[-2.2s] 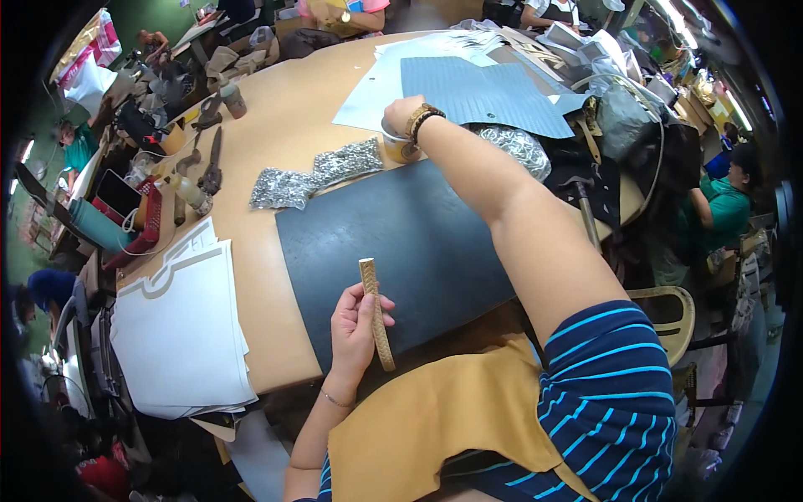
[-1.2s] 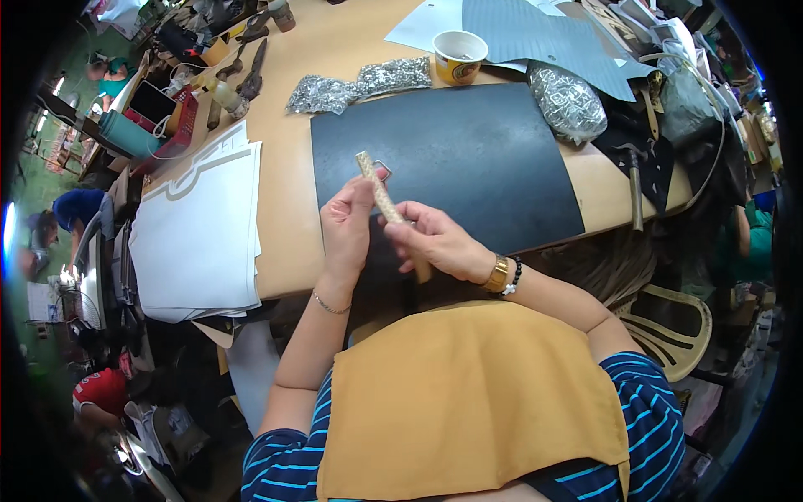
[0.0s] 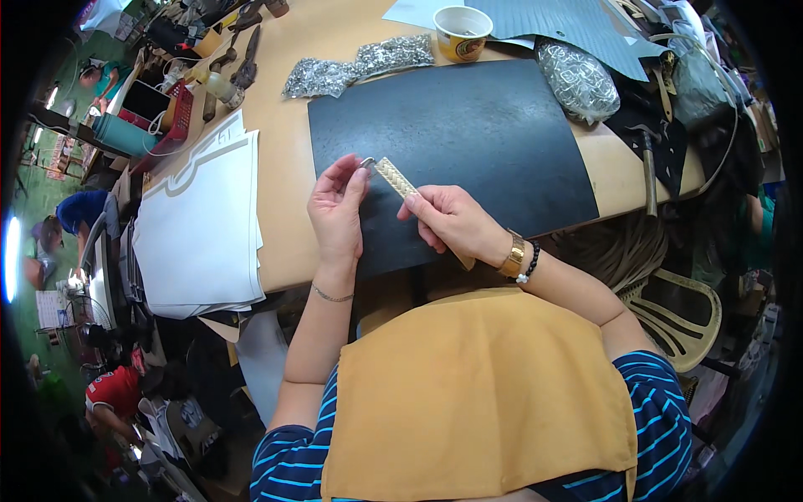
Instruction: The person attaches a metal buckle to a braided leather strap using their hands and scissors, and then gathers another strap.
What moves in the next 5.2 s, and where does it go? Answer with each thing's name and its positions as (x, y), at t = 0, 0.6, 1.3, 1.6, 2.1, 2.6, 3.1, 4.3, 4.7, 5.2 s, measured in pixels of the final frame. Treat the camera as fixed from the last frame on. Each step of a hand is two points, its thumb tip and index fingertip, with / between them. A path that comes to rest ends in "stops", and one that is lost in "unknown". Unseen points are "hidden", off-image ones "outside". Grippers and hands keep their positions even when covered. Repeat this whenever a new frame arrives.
tan braided leather strap: (412, 197) (407, 197) (405, 196) (406, 196) (407, 194) (412, 224) (415, 219) (429, 236) (411, 239) (404, 234)
silver metal buckle: (368, 163) (369, 164) (375, 164) (375, 166) (391, 173) (389, 170) (410, 188) (414, 198) (412, 197) (409, 186)
left hand: (360, 171)/(352, 156) (360, 171)/(348, 156) (366, 174)/(352, 159) (371, 178)/(359, 164) (384, 182)/(370, 165) (381, 179)/(378, 168) (402, 194)/(402, 185) (410, 206)/(408, 195) (398, 198)/(401, 189) (397, 186)/(402, 181)
right hand: (410, 198)/(408, 222) (407, 200)/(406, 225) (407, 201)/(406, 225) (408, 200)/(406, 224) (406, 196)/(401, 219) (408, 171)/(401, 184) (417, 136)/(403, 157) (417, 190)/(413, 185) (416, 184)/(411, 188) (419, 179)/(416, 168)

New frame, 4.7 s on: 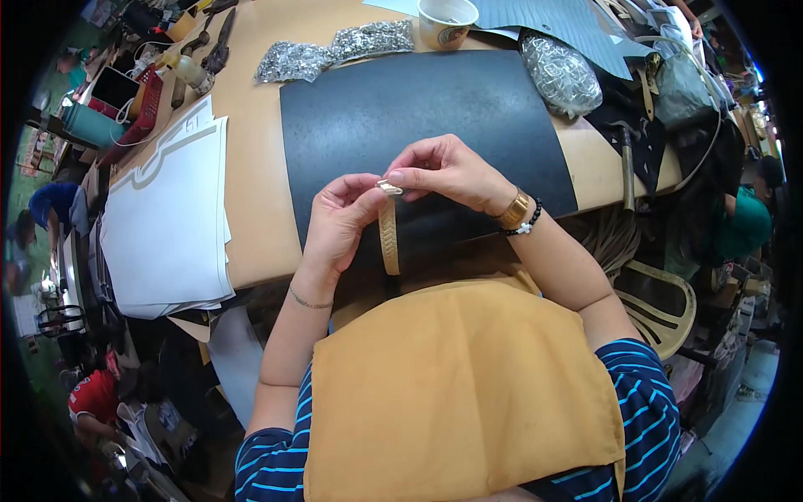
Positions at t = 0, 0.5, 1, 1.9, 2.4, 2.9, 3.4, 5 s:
tan braided leather strap: (388, 231) (380, 227) (399, 212) (401, 211) (391, 209) (402, 210) (406, 223) (422, 177)
silver metal buckle: (389, 187) (386, 176) (390, 146) (390, 145) (379, 143) (403, 137) (387, 155) (402, 84)
left hand: (374, 188)/(377, 179) (373, 175)/(378, 170) (382, 168)/(389, 162) (383, 161)/(389, 148) (371, 157)/(379, 146) (386, 174)/(395, 146) (381, 168)/(379, 150) (401, 93)/(401, 89)
right hand: (394, 174)/(388, 178) (398, 169)/(394, 156) (404, 149)/(399, 139) (408, 165)/(398, 155) (413, 157)/(399, 149) (407, 157)/(398, 145) (409, 175)/(405, 157) (314, 48)/(311, 48)

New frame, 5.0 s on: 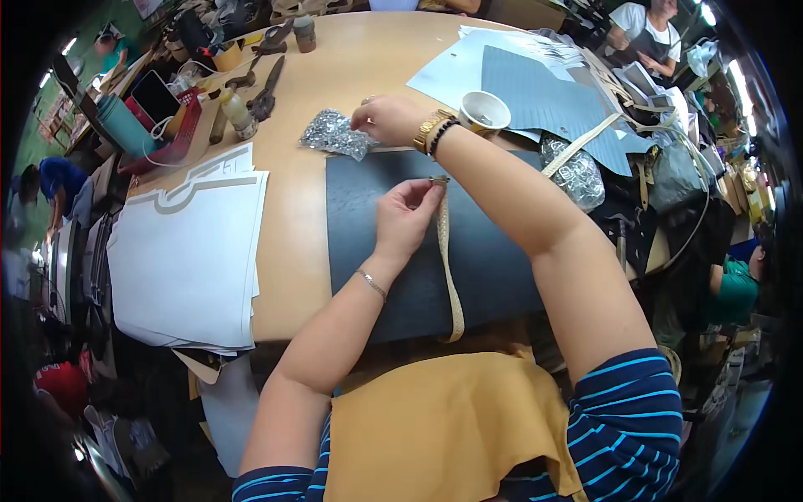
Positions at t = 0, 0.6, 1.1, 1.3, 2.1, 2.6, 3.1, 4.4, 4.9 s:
tan braided leather strap: (447, 266) (450, 265) (446, 260) (446, 262) (457, 267) (467, 264) (460, 267) (443, 264) (438, 263)
silver metal buckle: (439, 179) (437, 180) (432, 177) (430, 177) (447, 187) (458, 191) (450, 193) (431, 188) (420, 182)
right hand: (361, 128)/(357, 126) (345, 130)/(344, 125) (413, 120)/(408, 115) (447, 194)/(446, 188) (459, 195)/(462, 187) (477, 198)/(477, 190) (461, 203)/(473, 194) (419, 120)/(418, 118) (417, 113)/(414, 112)

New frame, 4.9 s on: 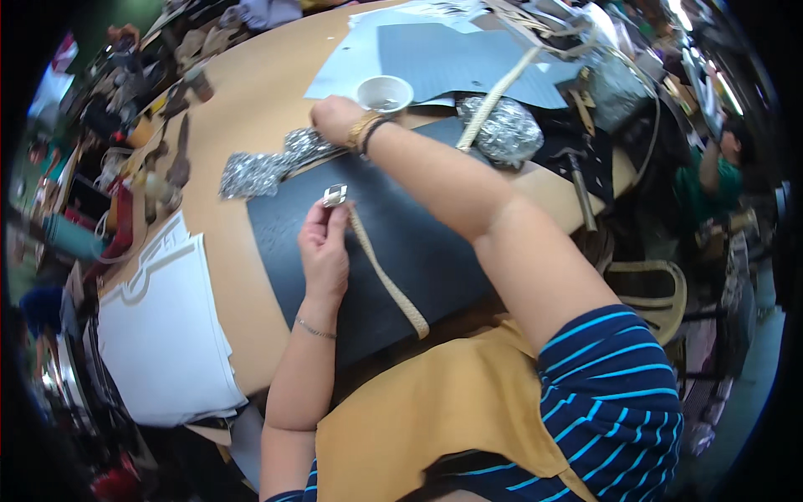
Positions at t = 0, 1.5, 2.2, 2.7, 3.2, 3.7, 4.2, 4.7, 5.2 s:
tan braided leather strap: (380, 270) (427, 338) (419, 333) (398, 280) (394, 275) stops
silver metal buckle: (335, 196) (440, 346) (413, 312) (364, 203) (369, 204) (366, 204) (367, 208) stops
left hand: (343, 205)/(346, 195) (414, 339)/(428, 346) (402, 310)/(400, 307) (375, 216)/(366, 197) (364, 222)/(361, 209) (363, 220)/(361, 205) (378, 219)/(372, 202) (374, 222)/(360, 197) (366, 220)/(356, 202)
right hand: (323, 121)/(321, 122) (449, 333)/(443, 326) (428, 308)/(412, 295) (370, 214)/(358, 205) (374, 212)/(364, 208) (372, 216)/(360, 210) (372, 218)/(362, 211) (368, 214)/(360, 208) (376, 212)/(363, 208)

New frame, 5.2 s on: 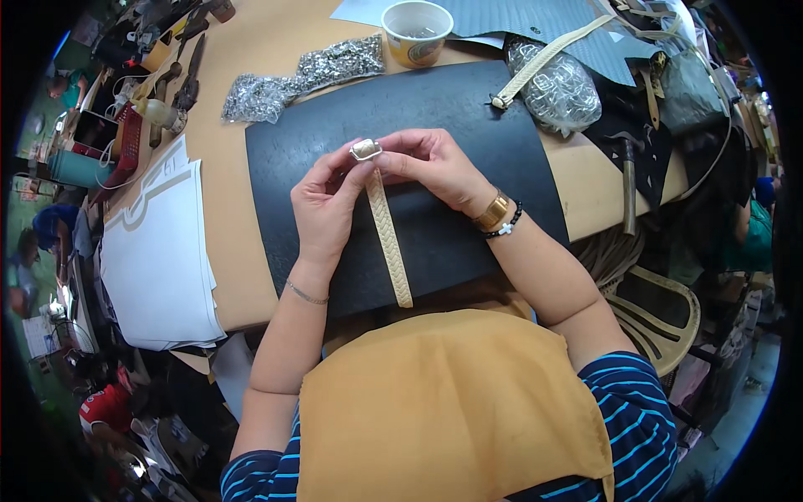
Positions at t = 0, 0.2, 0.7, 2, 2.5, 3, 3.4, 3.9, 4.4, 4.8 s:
tan braided leather strap: (386, 233) (385, 232) (383, 256) (393, 271) (397, 262) (405, 253) (405, 246) stops
silver metal buckle: (365, 151) (359, 148) (383, 202) (418, 234) (405, 212) (399, 183) (400, 181) (405, 180) (399, 172) (395, 158)
left hand: (368, 165)/(361, 142) (363, 162)/(358, 144) (369, 195)/(368, 190) (404, 223)/(402, 218) (397, 216)/(390, 206) (403, 202)/(400, 167) (403, 197)/(402, 172) (405, 199)/(402, 167) (400, 190)/(400, 163) (397, 182)/(395, 149)
right hand: (381, 158)/(369, 150) (380, 166)/(371, 149) (400, 188)/(380, 179) (423, 214)/(416, 208) (411, 214)/(405, 195) (404, 196)/(394, 179) (403, 193)/(392, 180) (405, 193)/(396, 175) (401, 186)/(394, 169) (399, 171)/(389, 161)

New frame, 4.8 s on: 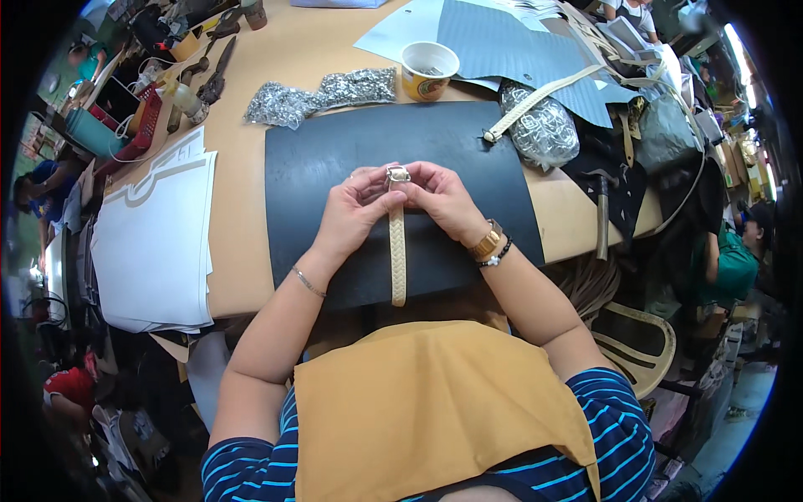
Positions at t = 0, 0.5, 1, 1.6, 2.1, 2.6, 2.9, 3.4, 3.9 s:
tan braided leather strap: (398, 247) (397, 246) (395, 244) (397, 237) (391, 237) (395, 237) (405, 235) stops
silver metal buckle: (398, 173) (393, 170) (387, 174) (387, 165) (381, 166) (385, 164) (395, 168) stops
left hand: (397, 193)/(398, 166) (389, 185)/(385, 170) (384, 187)/(384, 177) (386, 181)/(390, 174) (379, 177)/(378, 171) (377, 178)/(379, 168) (377, 175)/(384, 169) (382, 177)/(386, 173) (384, 182)/(391, 178)
right hand: (401, 183)/(391, 176) (393, 179)/(386, 176) (398, 177)/(390, 173) (403, 168)/(390, 166) (404, 169)/(403, 152) (394, 186)/(401, 170) (411, 179)/(403, 165) stops

